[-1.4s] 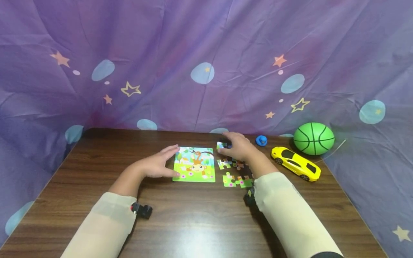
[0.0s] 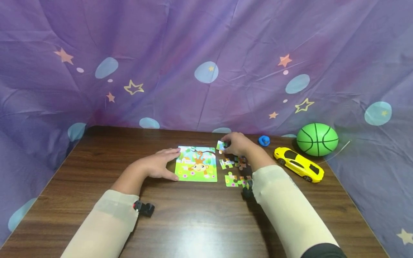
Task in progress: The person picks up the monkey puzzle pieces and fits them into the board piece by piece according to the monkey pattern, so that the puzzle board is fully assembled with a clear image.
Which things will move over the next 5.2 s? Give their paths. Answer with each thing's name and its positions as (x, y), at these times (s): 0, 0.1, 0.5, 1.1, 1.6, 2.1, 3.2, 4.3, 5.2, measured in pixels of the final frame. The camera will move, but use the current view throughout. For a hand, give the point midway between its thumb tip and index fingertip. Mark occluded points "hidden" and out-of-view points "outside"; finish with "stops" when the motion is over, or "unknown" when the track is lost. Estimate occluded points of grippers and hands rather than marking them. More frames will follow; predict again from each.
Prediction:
pale blue corner puzzle piece with leaves: (221, 146) (221, 146) (217, 140) (189, 150) (185, 151) stops
right hand: (228, 146) (227, 146) (223, 141) (196, 146) (193, 151) (192, 151) (192, 153) (243, 144) (242, 146)

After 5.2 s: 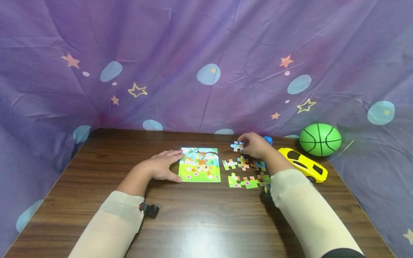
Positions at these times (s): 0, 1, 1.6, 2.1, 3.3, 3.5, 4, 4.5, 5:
blue edge puzzle piece with branch and monkey tail: (237, 146) (217, 150) (202, 151) (200, 153) stops
right hand: (244, 147) (223, 148) (209, 149) (206, 154) (207, 153) (216, 146) (250, 143) (259, 145) (259, 148)

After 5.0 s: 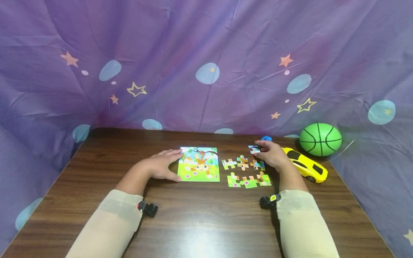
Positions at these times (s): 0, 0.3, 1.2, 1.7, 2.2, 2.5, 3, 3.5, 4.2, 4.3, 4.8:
blue corner puzzle piece with branch tip: (254, 149) (255, 150) (255, 148) (234, 143) (213, 143) (208, 144) (211, 152) stops
right hand: (259, 147) (259, 148) (260, 145) (240, 142) (220, 143) (215, 144) (216, 152) stops

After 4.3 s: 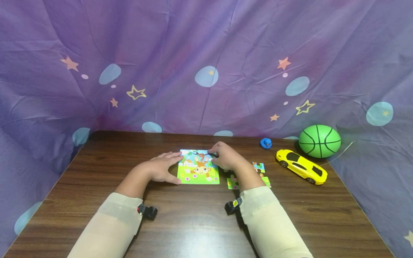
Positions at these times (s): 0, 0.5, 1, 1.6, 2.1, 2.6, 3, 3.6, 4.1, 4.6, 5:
white and green edge puzzle piece: (228, 167) (228, 167) (228, 167) (228, 167) (228, 167) (228, 167) (228, 166) (229, 164) (214, 165) (190, 164) (187, 164)
right hand: (216, 155) (215, 155) (214, 156) (212, 156) (213, 155) (232, 160) (233, 163) (235, 163) (219, 161) (197, 160) (194, 161)

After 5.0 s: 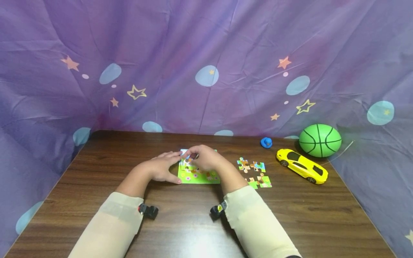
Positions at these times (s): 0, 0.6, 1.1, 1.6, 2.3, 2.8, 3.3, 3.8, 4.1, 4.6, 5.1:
right hand: (194, 161) (195, 165) (194, 166) (194, 166) (193, 165) (195, 166) (195, 166) (195, 164) (201, 157) (235, 154) (247, 160)

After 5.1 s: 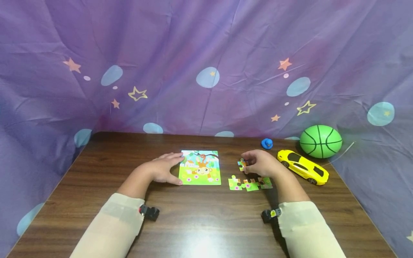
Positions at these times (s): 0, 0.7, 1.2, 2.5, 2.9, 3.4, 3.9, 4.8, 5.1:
orange monkey center puzzle piece: (244, 166) (246, 165) (237, 165) (203, 165) stops
right hand: (248, 161) (248, 162) (241, 156) (206, 160) (206, 165) (206, 165) (206, 164) (222, 157) (247, 154)

